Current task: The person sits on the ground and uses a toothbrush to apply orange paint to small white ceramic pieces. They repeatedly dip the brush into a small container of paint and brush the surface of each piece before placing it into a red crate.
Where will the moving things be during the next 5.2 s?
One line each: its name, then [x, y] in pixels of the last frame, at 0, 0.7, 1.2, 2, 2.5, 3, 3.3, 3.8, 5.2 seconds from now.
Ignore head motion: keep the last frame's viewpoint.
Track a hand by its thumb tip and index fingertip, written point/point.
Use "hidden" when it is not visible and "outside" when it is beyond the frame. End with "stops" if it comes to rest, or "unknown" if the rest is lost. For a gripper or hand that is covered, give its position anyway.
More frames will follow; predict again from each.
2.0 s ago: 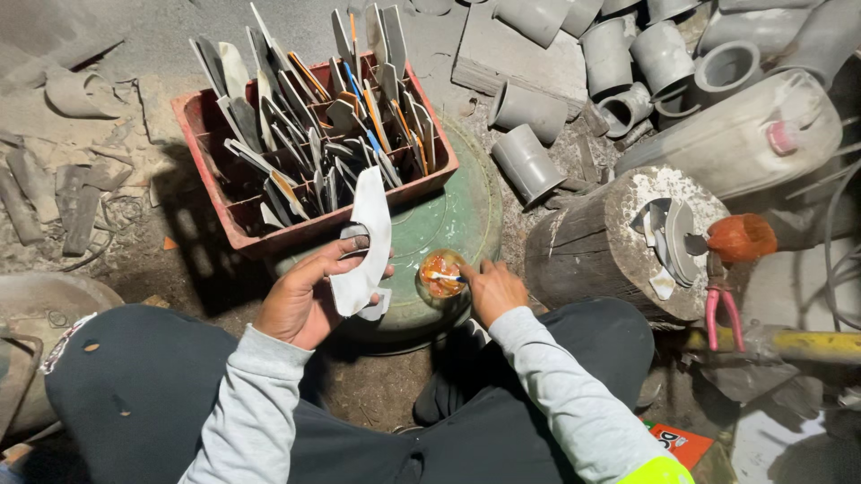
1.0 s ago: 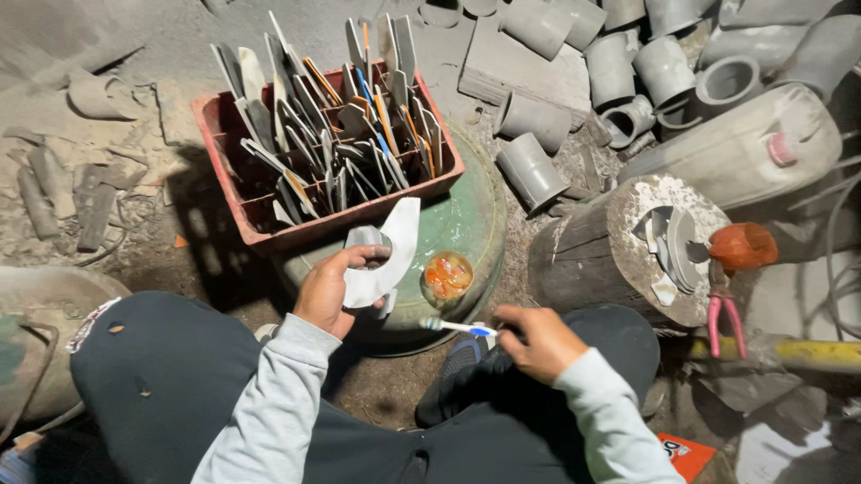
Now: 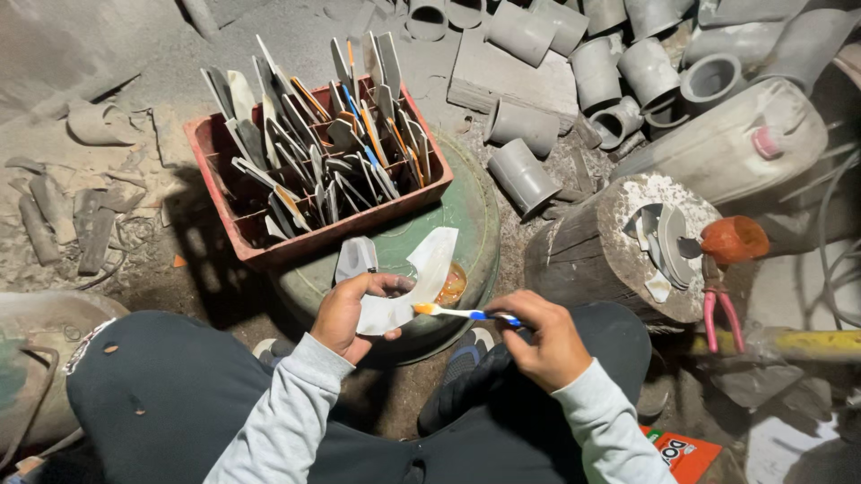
blue and white toothbrush: [468, 315] [505, 263] [492, 260] [522, 250] [450, 325] [463, 302] [518, 261] [462, 282] [497, 269]
white curved flat piece: [420, 288] [431, 300] [428, 296] [432, 293] [421, 286] [433, 291] [432, 299] [407, 253] [406, 283]
left hand: [376, 288]/[402, 283] [385, 295]/[409, 294] [389, 292]/[411, 295] [389, 292]/[407, 294] [379, 287]/[388, 288] [386, 291]/[393, 300] [387, 293]/[394, 302] [397, 291]/[408, 254] [383, 274]/[422, 270]
right hand: [514, 311]/[499, 290] [533, 281]/[527, 262] [512, 289]/[500, 270] [536, 273]/[533, 255] [492, 345]/[475, 322] [509, 311]/[494, 292] [539, 279]/[537, 263] [449, 318]/[429, 319] [518, 291]/[515, 267]

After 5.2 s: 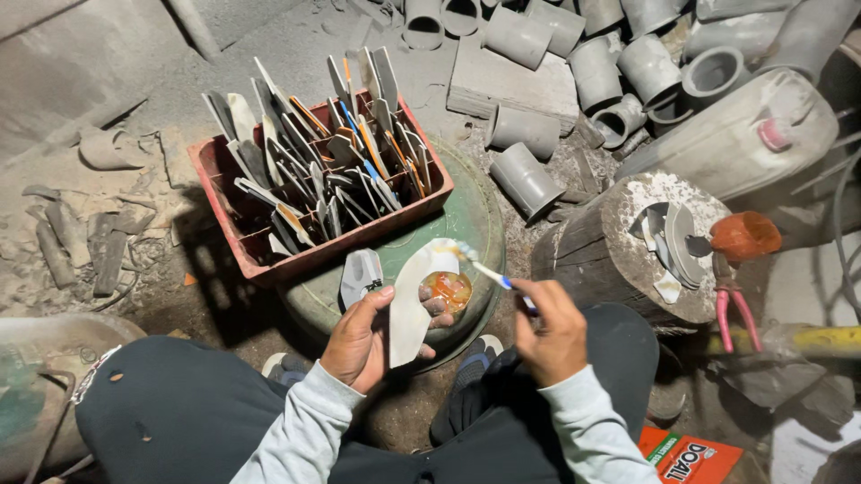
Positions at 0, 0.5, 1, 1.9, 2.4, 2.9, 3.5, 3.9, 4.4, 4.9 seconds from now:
blue and white toothbrush: [498, 278] [501, 278] [495, 273] [479, 293] [505, 274] [493, 309] [493, 274] [500, 268] [496, 267] [494, 261]
white curved flat piece: [408, 296] [409, 297] [418, 300] [421, 296] [419, 305] [415, 300] [419, 319] [226, 248] [221, 165] [231, 130]
left hand: [384, 288]/[424, 282] [386, 294]/[426, 294] [393, 301]/[432, 300] [394, 297]/[428, 287] [393, 298]/[433, 294] [390, 297]/[429, 290] [400, 316]/[437, 322] [215, 239]/[237, 224] [199, 177]/[201, 165] [224, 168]/[225, 171]
right hand: [520, 300]/[515, 276] [511, 297]/[508, 285] [510, 294]/[510, 282] [497, 314]/[494, 299] [522, 296]/[519, 283] [513, 319]/[505, 304] [511, 295]/[509, 280] [512, 283]/[514, 274] [509, 282]/[513, 275] [506, 274]/[508, 268]

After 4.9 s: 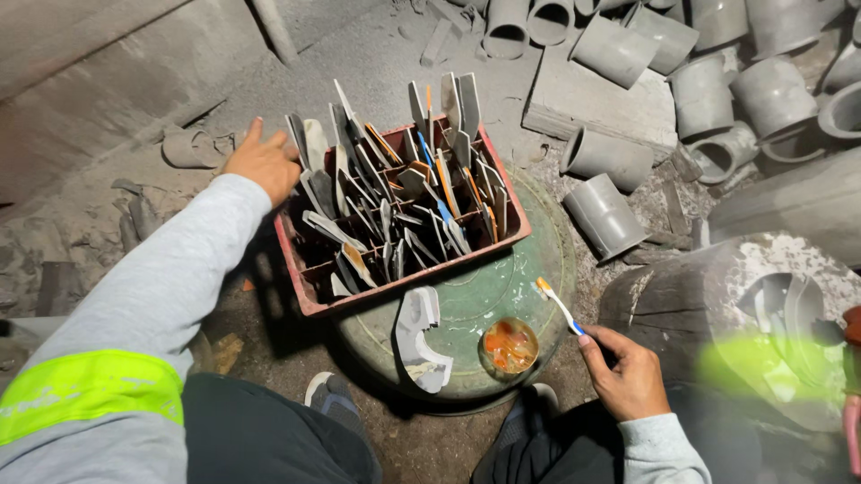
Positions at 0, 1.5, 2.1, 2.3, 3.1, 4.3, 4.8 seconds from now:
blue and white toothbrush: [569, 319] [550, 372] [555, 396] [552, 413] [531, 403] [539, 410] [555, 408]
white curved flat piece: [295, 142] [253, 173] stops
grey curved flat piece with dark marks: [416, 342] [416, 342] [412, 355] [413, 371] [483, 445] [460, 412] [446, 399]
left hand: [285, 179]/[285, 180] [414, 342]/[395, 350] [401, 334]/[391, 335] [394, 327]/[392, 332] [435, 369]/[461, 371] [424, 357]/[447, 357] [411, 354]/[439, 352]
right hand: [583, 340]/[584, 329] [569, 390]/[571, 366] [572, 417]/[577, 397] [576, 422]/[576, 411] [560, 430]/[555, 407] [567, 439]/[556, 413] [576, 438]/[570, 418]

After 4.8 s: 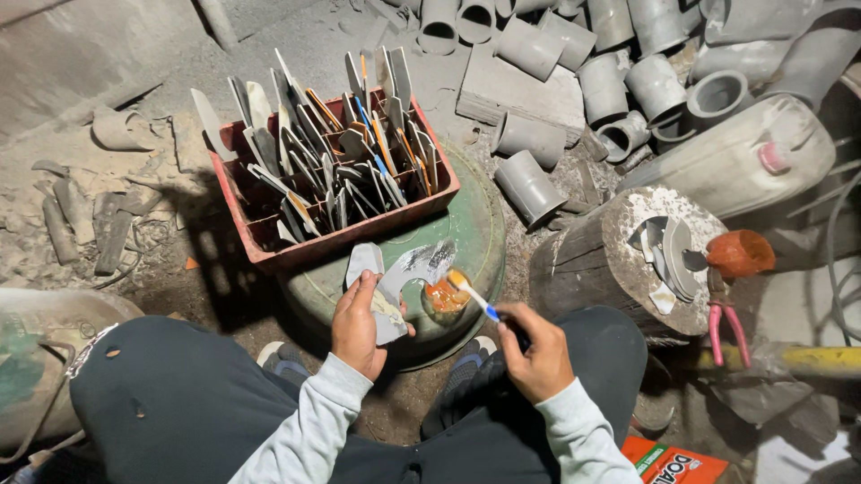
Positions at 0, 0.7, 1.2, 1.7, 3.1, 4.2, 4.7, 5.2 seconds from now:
blue and white toothbrush: [484, 305] [450, 304] [429, 315] [492, 279] [523, 271] [485, 300] [476, 293] [494, 321]
grey curved flat piece with dark marks: [391, 286] [403, 290] [403, 291] [408, 289] [444, 310] [407, 290] stops
left hand: [363, 273]/[388, 275] [372, 280]/[398, 282] [370, 278]/[398, 282] [375, 275]/[401, 281] [407, 317]/[446, 259] [382, 322]/[393, 281] [381, 320]/[392, 280] [390, 316]/[392, 269]
right hand: [502, 326]/[496, 311] [458, 334]/[458, 320] [450, 344]/[450, 327] [500, 303]/[501, 293] [516, 300]/[525, 315] [504, 303]/[499, 293] [493, 307]/[488, 292] [511, 335]/[510, 322]

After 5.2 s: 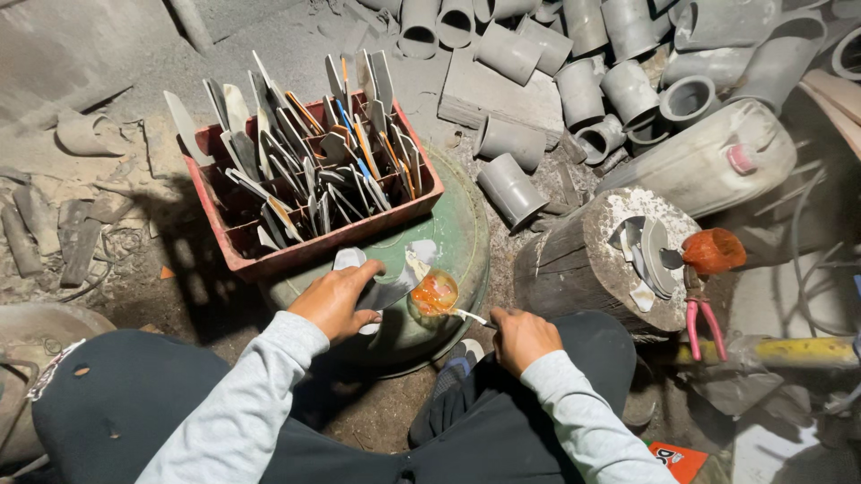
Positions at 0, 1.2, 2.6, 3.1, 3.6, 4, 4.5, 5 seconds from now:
blue and white toothbrush: [480, 320] [485, 289] [502, 286] [479, 291] [471, 291] [454, 300] [461, 299] [473, 324]
grey curved flat piece with dark marks: [394, 289] [419, 302] [419, 298] [388, 275] [382, 280] stops
left hand: [377, 320]/[378, 271] [371, 324]/[397, 291] [388, 329]/[399, 287] [383, 302]/[399, 284] [374, 300]/[388, 287] [376, 303]/[391, 294] stops
right hand: [497, 333]/[496, 320] [512, 309]/[499, 292] [526, 302]/[516, 284] [502, 310]/[496, 291] [491, 303]/[484, 291] [479, 313]/[469, 295] [480, 316]/[476, 299] [494, 338]/[486, 323]

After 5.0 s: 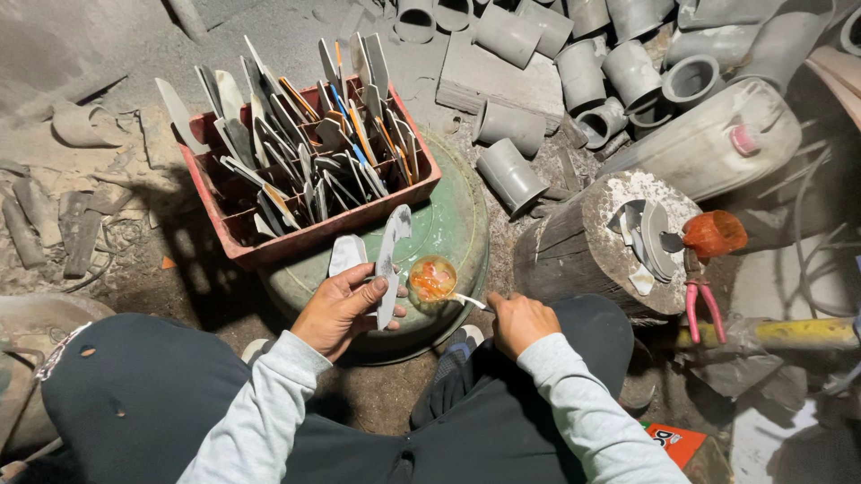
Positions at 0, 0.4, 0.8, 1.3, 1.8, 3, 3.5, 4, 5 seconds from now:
blue and white toothbrush: [479, 304] [495, 276] [463, 263] [483, 252] [496, 268] [476, 256] [444, 289] [503, 244] [465, 277]
grey curved flat piece with dark marks: [389, 265] [404, 264] [418, 266] [422, 269] [408, 260] [413, 265] [415, 265] [418, 263] [414, 253]
left hand: [379, 283]/[396, 276] [383, 275]/[411, 282] [398, 278]/[430, 282] [400, 281]/[433, 293] [380, 270]/[418, 274] [385, 276]/[422, 292] [391, 278]/[426, 290] [393, 277]/[426, 290] [434, 305]/[433, 265]
right hand: [500, 317]/[492, 303] [516, 297]/[504, 286] [489, 283]/[483, 259] [496, 283]/[492, 263] [518, 281]/[507, 262] [494, 288]/[480, 265] [485, 306]/[467, 282] [517, 271]/[515, 251] [437, 324]/[446, 290]

